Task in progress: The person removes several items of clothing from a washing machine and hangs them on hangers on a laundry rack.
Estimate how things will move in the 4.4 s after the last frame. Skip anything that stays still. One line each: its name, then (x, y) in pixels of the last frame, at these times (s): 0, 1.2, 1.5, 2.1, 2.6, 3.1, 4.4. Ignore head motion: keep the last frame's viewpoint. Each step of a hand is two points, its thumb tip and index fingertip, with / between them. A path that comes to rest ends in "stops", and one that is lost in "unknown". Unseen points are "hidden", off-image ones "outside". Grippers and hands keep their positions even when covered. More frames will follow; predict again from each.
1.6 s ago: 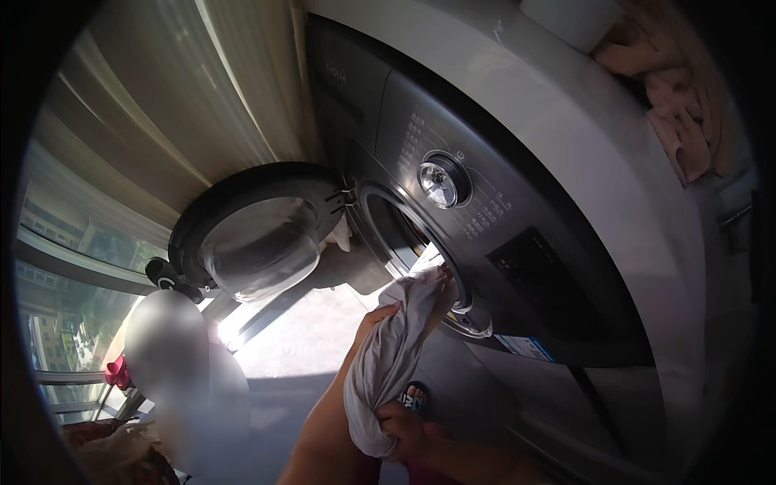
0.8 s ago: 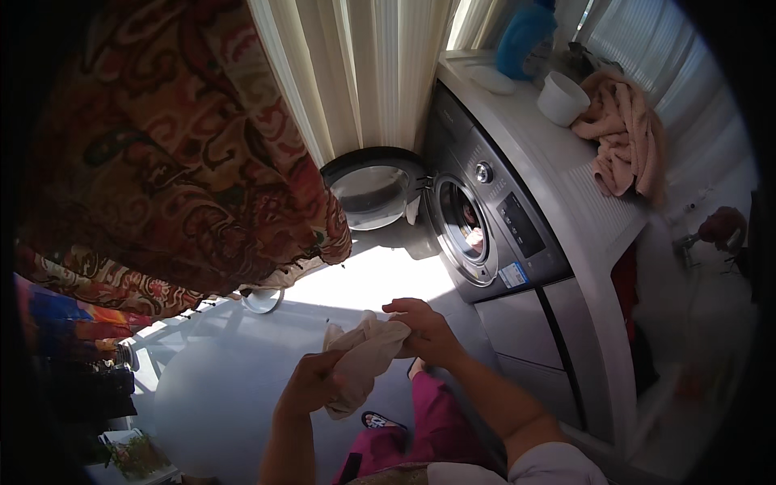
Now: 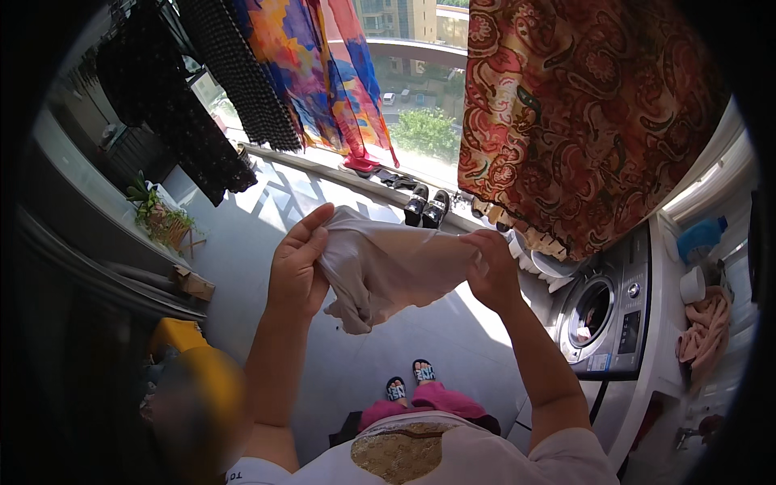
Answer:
pale pinkish-white top: (386, 267) (306, 278) (297, 269) (231, 281) (182, 261) (180, 205) (141, 130)
left hand: (320, 225)/(331, 207) (253, 231)/(255, 222) (211, 234)/(223, 219) (194, 250)/(187, 229) (131, 215)/(134, 212) (143, 203)/(142, 212) (109, 105)/(112, 106)
right hand: (471, 264)/(465, 240) (312, 228)/(315, 213) (335, 277)/(328, 270) (187, 238)/(189, 230) (240, 234)/(240, 229) (207, 159)/(207, 159) (163, 53)/(165, 53)

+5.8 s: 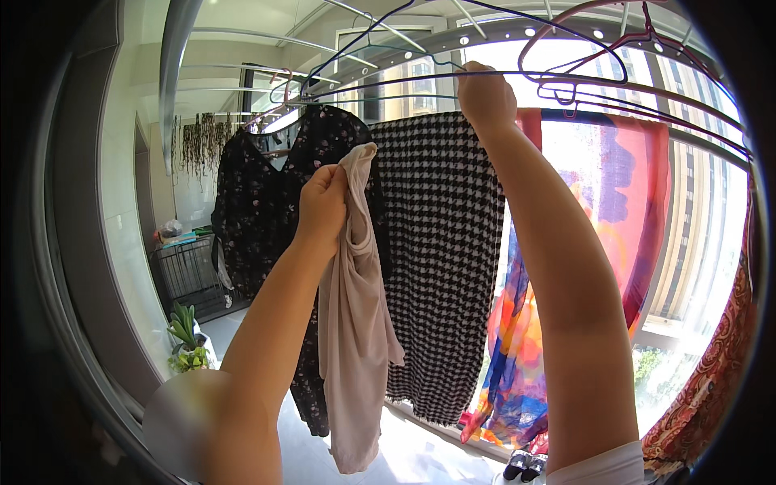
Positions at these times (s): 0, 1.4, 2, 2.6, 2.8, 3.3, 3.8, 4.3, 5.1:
pale pinkish-white top: (356, 315) (363, 453) outside (337, 463) (331, 463) (326, 415) (340, 447) (316, 457) (338, 469)
teal wire hanger: (394, 63) (388, 385) (335, 435) (357, 432) (368, 440) outside (357, 447) (395, 461) (374, 445)
left hand: (342, 167)/(353, 173) (359, 395)/(364, 388) outside/(317, 459) (298, 428)/(306, 423) (297, 419)/(307, 414) (266, 358)/(281, 345) (352, 459)/(331, 443) (285, 417)/(290, 410) (295, 444)/(294, 437)
right hand: (456, 79)/(461, 77) (401, 389)/(397, 400) (356, 439)/(360, 449) (378, 429)/(378, 437) (380, 434)/(384, 443) outside/(363, 483) (351, 453)/(351, 451) (402, 459)/(414, 463) (386, 446)/(386, 453)

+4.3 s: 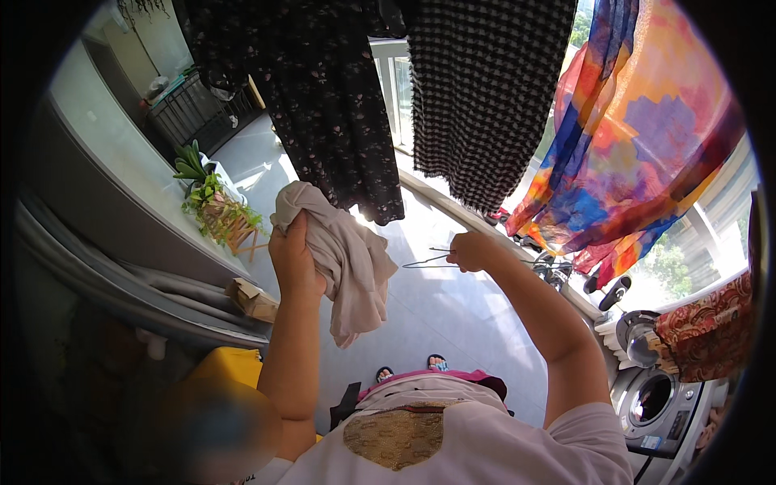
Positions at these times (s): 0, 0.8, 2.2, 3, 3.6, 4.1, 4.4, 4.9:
pale pinkish-white top: (343, 261) (371, 274) (362, 283) (372, 294) (385, 293) (374, 290) (390, 291) (352, 302)
teal wire hanger: (441, 258) (429, 230) (418, 245) (391, 255) (420, 268) (399, 244) (395, 231) (444, 254)
left hand: (296, 209)/(303, 199) (314, 247)/(313, 238) (291, 240)/(308, 236) (355, 243)/(376, 235) (366, 285)/(369, 276) (355, 303)/(363, 287) (372, 313)/(380, 295) (322, 254)/(347, 257)
right hand: (444, 255)/(457, 262) (435, 237)/(433, 247) (415, 254)/(413, 250) (386, 292)/(384, 256) (405, 272)/(398, 261) (412, 267)/(407, 254) (416, 257)/(407, 241) (470, 245)/(462, 246)

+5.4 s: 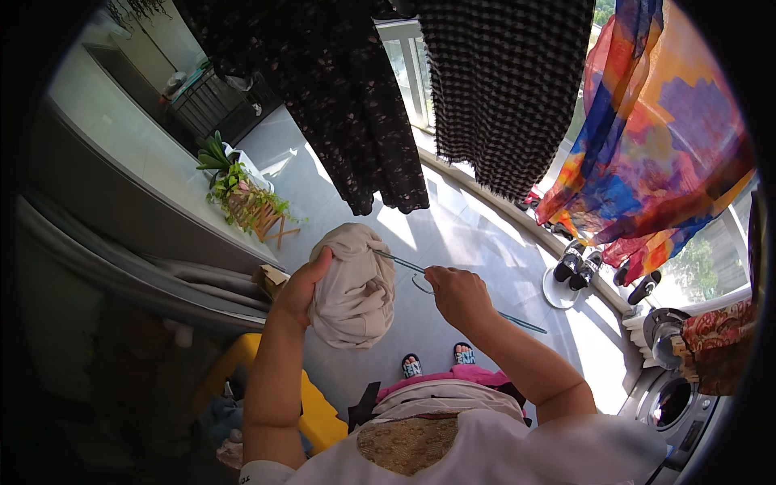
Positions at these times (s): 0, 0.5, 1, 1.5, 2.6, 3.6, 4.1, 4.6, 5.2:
pale pinkish-white top: (354, 287) (372, 290) (362, 280) (405, 220) (422, 259) (403, 261) (415, 257) (392, 237) (415, 261)
teal wire hanger: (446, 283) (428, 261) (413, 293) (467, 238) (453, 303) (456, 306) (449, 283) (454, 285) (462, 286)
left hand: (326, 244)/(356, 247) (335, 254)/(366, 257) (361, 254)/(366, 251) (410, 303)/(397, 268) (411, 275)/(405, 263) (356, 191)/(364, 190) (409, 264)/(405, 251) (328, 152)/(344, 154) (383, 253)/(381, 250)
right hand: (433, 281)/(431, 279) (439, 262)/(436, 256) (413, 274)/(398, 272) (409, 268)/(410, 261) (426, 289)/(418, 260) (418, 279)/(416, 251) (440, 241)/(432, 238) (437, 262)/(433, 240) (439, 251)/(431, 239)

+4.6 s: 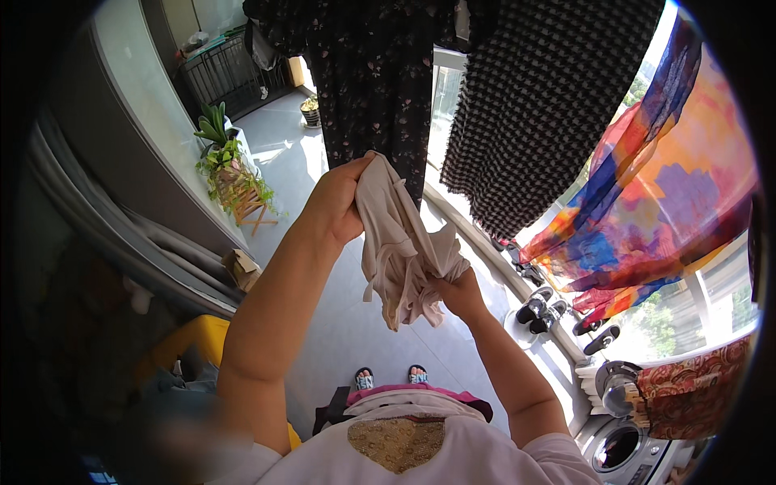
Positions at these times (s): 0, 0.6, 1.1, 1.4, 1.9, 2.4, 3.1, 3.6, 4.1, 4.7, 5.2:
pale pinkish-white top: (404, 246) (415, 274) (435, 257) (435, 262) (450, 236) (438, 246) (416, 251) (420, 265) (456, 253) (452, 246) (413, 257)
teal wire hanger: (451, 301) (459, 303) (465, 290) (472, 287) (469, 282) (476, 277) (467, 283) (461, 291) (489, 283) (497, 276) (475, 292)
left hand: (373, 153)/(387, 159) (383, 260)/(381, 257) (440, 313)/(441, 310) (428, 311)/(435, 315) (418, 275)/(435, 271) (403, 268)/(404, 256) (359, 237)/(368, 246) (403, 288)/(403, 266) (464, 352)/(468, 338) (426, 226)/(430, 221) (401, 207)/(389, 198)
right hand: (433, 279)/(433, 259) (446, 268)/(437, 256) (449, 257)/(444, 242) (461, 239)/(456, 229) (461, 223)/(455, 216) (464, 216)/(462, 211) (447, 219)/(445, 215) (447, 221)/(440, 226) (484, 210)/(470, 210) (484, 202)/(472, 206) (458, 252)/(447, 242)

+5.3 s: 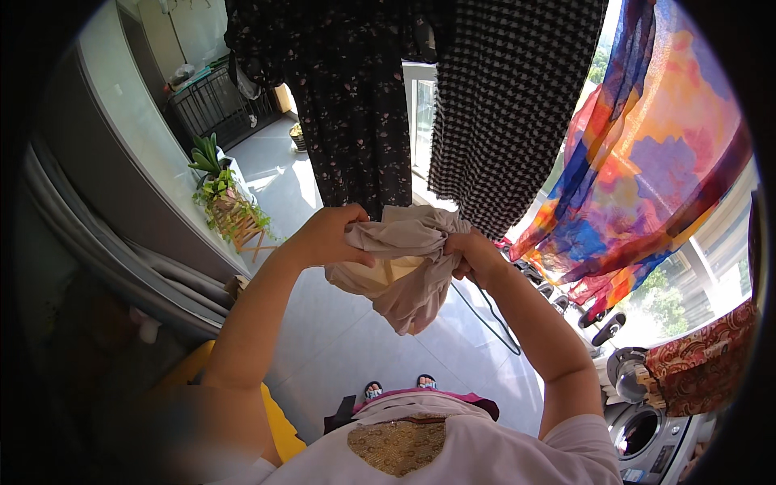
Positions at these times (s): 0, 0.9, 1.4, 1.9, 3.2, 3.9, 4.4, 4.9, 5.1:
pale pinkish-white top: (401, 261) (397, 294) (398, 272) (414, 276) (397, 266) (413, 280) (410, 280) (418, 280) (417, 268)
teal wire hanger: (463, 286) (452, 289) (439, 317) (447, 313) (413, 281) (401, 271) (401, 267) (377, 257) (376, 264)
left hand: (370, 242)/(361, 224) (389, 235)/(407, 242) (388, 213)/(395, 221) (420, 246)/(422, 256) (371, 236)/(384, 232) (351, 247)/(355, 243) (366, 253)/(367, 249) (331, 242)/(333, 242) (328, 246)/(331, 245)
right hand: (447, 249)/(434, 242) (426, 246)/(410, 250) (403, 280)/(400, 285) (408, 281)/(408, 289) (413, 251)/(397, 244) (451, 244)/(431, 250) (467, 247)/(455, 248) (476, 236)/(470, 234) (488, 229)/(479, 221)

